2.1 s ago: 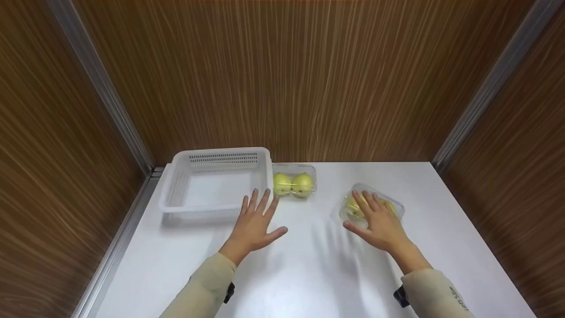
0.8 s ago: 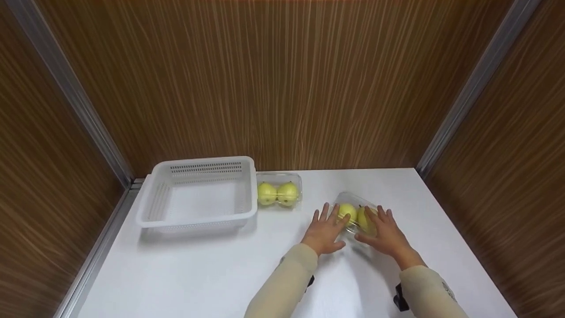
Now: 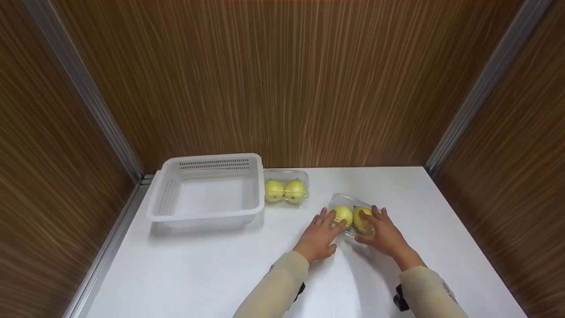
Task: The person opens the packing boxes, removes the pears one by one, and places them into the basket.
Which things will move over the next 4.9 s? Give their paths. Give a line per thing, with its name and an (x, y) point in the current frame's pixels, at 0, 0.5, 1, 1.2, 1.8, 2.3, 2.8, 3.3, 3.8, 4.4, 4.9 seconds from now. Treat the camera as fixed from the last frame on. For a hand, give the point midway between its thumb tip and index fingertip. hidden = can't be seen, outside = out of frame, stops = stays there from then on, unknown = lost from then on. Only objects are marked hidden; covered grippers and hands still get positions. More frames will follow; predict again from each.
clear plastic clamshell box: (352, 218) (342, 221) (329, 222) (325, 223) (317, 228) (307, 233) (299, 239) stops
yellow pear: (342, 216) (332, 220) (319, 223) (315, 224) (306, 230) (299, 235) (291, 246) stops
yellow pear with stem: (363, 219) (354, 222) (340, 222) (337, 223) (327, 226) (318, 230) (310, 237) (308, 237) (307, 238) (306, 239) (306, 234)
left hand: (345, 230) (336, 232) (325, 236) (322, 237) (314, 242) (312, 242) (310, 241) stops
right hand: (362, 222) (353, 225) (341, 228) (338, 228) (330, 233) (321, 238) (311, 244) stops

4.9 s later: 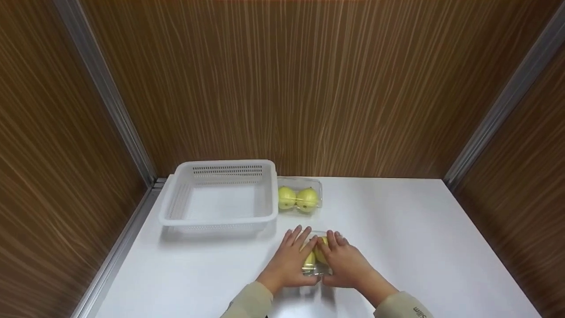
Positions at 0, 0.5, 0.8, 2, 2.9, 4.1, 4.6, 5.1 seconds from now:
right hand: (325, 255) (326, 253) (325, 251) (323, 243) (325, 243) (328, 246) (324, 246) (327, 248)

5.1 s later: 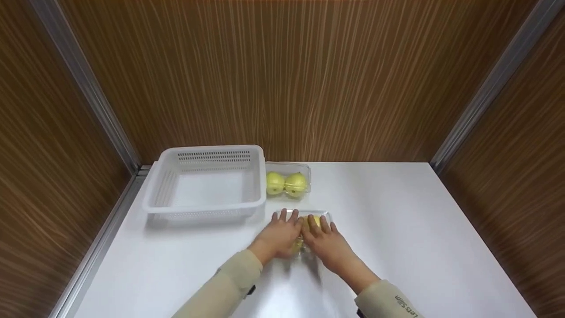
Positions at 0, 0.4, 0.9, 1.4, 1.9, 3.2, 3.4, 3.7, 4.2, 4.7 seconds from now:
left hand: (305, 230) (300, 231) (296, 226) (294, 213) (294, 210) (288, 211) stops
right hand: (315, 232) (316, 234) (322, 228) (326, 217) (330, 213) (341, 213) stops

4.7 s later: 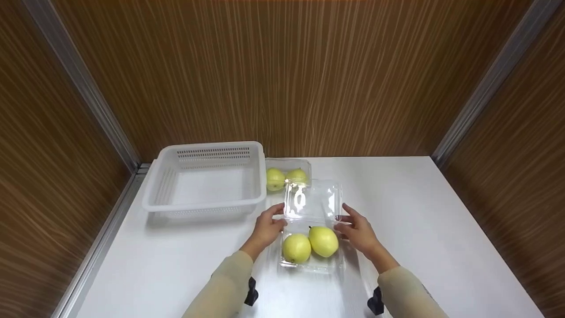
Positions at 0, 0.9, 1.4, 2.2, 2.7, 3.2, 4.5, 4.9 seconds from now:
clear plastic clamshell box: (312, 225) (313, 224) (313, 224) (313, 216) (314, 210) stops
yellow pear: (297, 248) (297, 248) (302, 247) (305, 237) (306, 229) (307, 229) (301, 222) (292, 211)
left hand: (289, 211) (303, 215) (315, 243) (318, 231) (318, 225) (318, 226) (309, 207) (293, 194)
right hand: (343, 212) (341, 213) (325, 232) (344, 252) (340, 247) stops

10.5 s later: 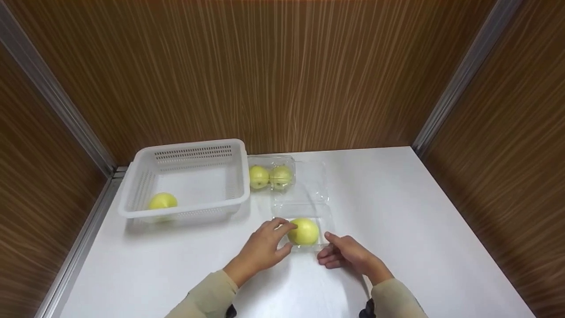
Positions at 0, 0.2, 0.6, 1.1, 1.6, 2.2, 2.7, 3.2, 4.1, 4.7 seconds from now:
yellow pear with stem: (304, 231) (304, 231) (304, 231) (301, 229) (299, 227) (302, 225) (301, 224) (302, 223) (296, 211) (264, 190)
left hand: (299, 233) (302, 233) (310, 233) (311, 231) (313, 229) (312, 226) (315, 225) (315, 224) (307, 213) (276, 191)

